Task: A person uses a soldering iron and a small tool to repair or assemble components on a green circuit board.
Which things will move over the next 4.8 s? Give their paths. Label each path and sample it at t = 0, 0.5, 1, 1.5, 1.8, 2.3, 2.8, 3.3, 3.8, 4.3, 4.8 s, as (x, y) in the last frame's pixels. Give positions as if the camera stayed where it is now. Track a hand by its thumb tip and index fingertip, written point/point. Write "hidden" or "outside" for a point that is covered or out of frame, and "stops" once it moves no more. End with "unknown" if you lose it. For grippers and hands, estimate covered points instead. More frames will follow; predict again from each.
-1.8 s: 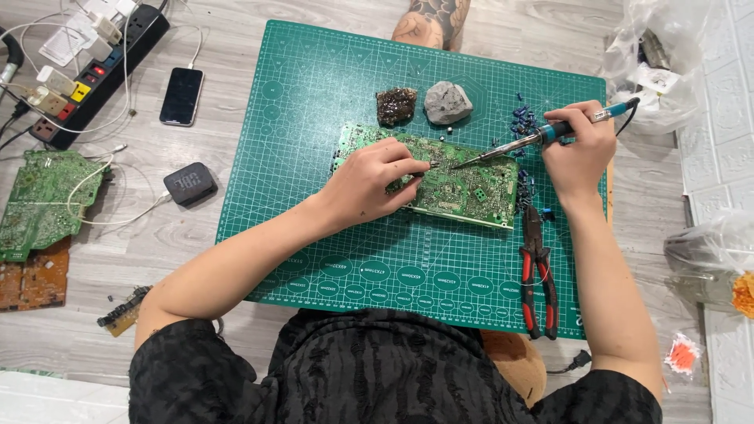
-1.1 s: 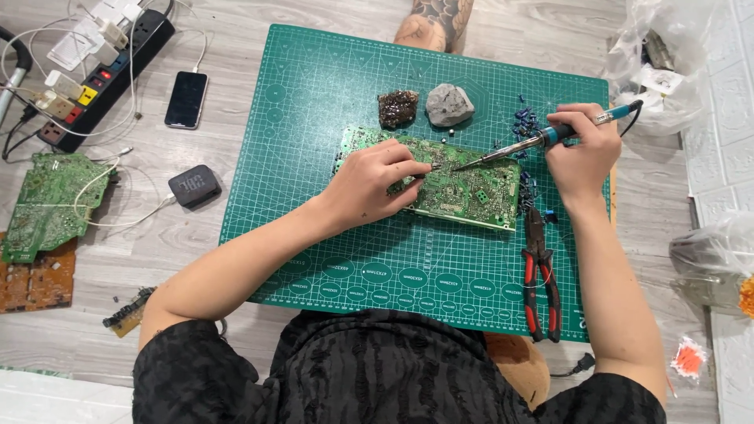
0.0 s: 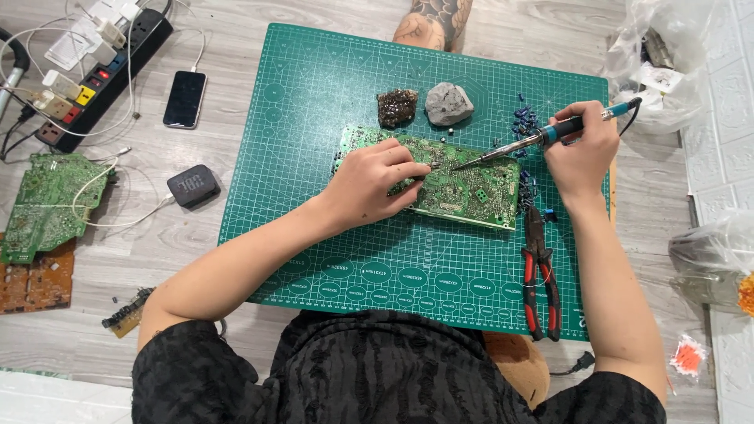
left hand: (417, 182)/(424, 171) (417, 183)/(424, 172) (417, 184)/(425, 171) (414, 175)/(418, 163) (412, 176)/(415, 164) (400, 162)/(404, 151) (401, 160)/(404, 149) (394, 149)/(395, 141) (384, 142)/(385, 132) stops
right hand: (554, 122)/(563, 117) (557, 130)/(560, 119) (550, 127)/(557, 123) (552, 132)/(555, 124) (552, 135)/(551, 125) (549, 134)/(547, 127) (552, 134)/(551, 126) (552, 133)/(553, 124) (552, 136)/(551, 124) stops

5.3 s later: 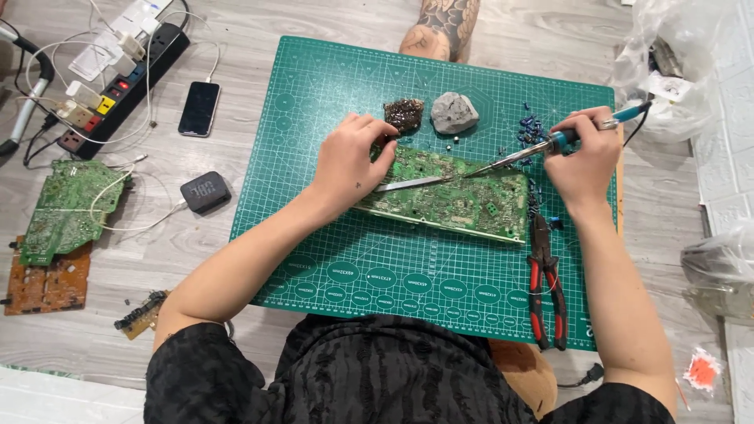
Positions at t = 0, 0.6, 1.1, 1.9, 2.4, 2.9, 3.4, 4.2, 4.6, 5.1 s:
left hand: (391, 144)/(391, 135) (383, 141)/(382, 136) (378, 140)/(374, 138) (385, 136)/(384, 128) (384, 131)/(388, 125) (380, 118)/(384, 115) (371, 111)/(375, 108) (372, 114)/(374, 112) (388, 128)/(390, 121) (393, 133)/(398, 125)
right hand: (556, 143)/(555, 132) (564, 142)/(565, 133) (567, 141)/(567, 129) (569, 141)/(568, 130) (574, 142)/(572, 122) (569, 143)/(566, 124) (564, 144)/(560, 135) (563, 144)/(560, 134) (565, 145)/(562, 129) (563, 147)/(559, 127)

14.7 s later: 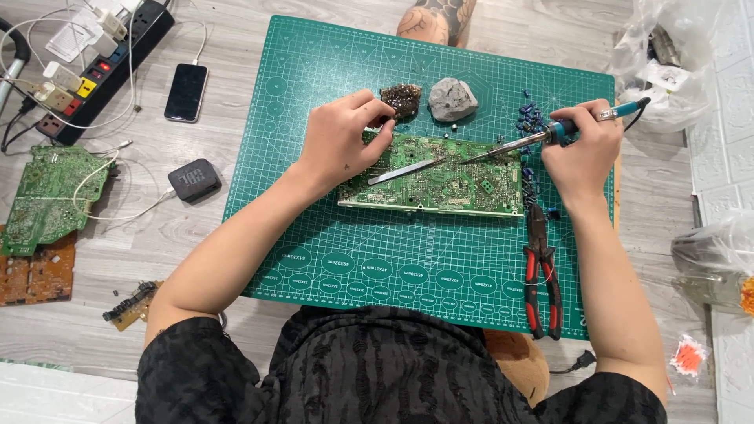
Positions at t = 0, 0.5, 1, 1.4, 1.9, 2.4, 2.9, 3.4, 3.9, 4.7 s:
teal-handled soldering iron: (555, 131) (556, 130) (559, 128) (565, 126) (565, 126) (581, 123) (596, 124) (595, 123) (561, 147) (577, 152)
left hand: (388, 120)/(387, 115) (389, 121)/(389, 116) (361, 105)/(359, 101) (366, 105)/(366, 101) (373, 102)/(375, 99) (375, 108)/(377, 103) (375, 108)/(375, 104) (370, 111)/(371, 109) (370, 113)/(369, 112) (365, 113)/(361, 114)
right hand: (557, 137)/(554, 119) (557, 137)/(555, 119) (561, 136)/(558, 117) (563, 130)/(563, 114) (564, 133)/(564, 116) (580, 133)/(580, 119) (594, 132)/(591, 117) (594, 127)/(591, 117) (547, 142)/(548, 139) (562, 134)/(563, 141)

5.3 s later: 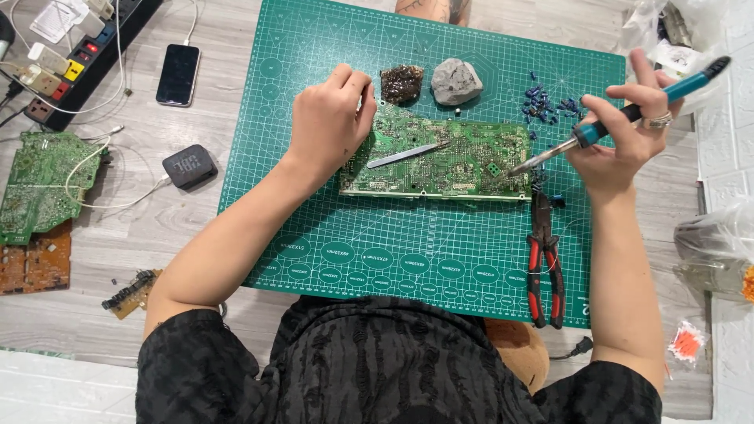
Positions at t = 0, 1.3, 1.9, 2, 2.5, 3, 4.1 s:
teal-handled soldering iron: (601, 127) (593, 141) (583, 139) (582, 137) (579, 132) (578, 132) (569, 113)
metal tweezers: (406, 154) (406, 154) (406, 154) (406, 154) (406, 154) (406, 154) (416, 134)
left hand: (366, 86)/(364, 88) (364, 98)/(359, 99) (368, 94)/(361, 98) (368, 93)/(362, 95) (363, 94)/(357, 98) (375, 88)/(374, 85) (403, 139)/(417, 133)
right hand: (591, 97)/(576, 103) (582, 107)/(577, 115) (579, 110)/(561, 111) (579, 113)/(562, 105) (567, 109)/(563, 104) (569, 113)/(562, 105) (583, 115)/(574, 84)

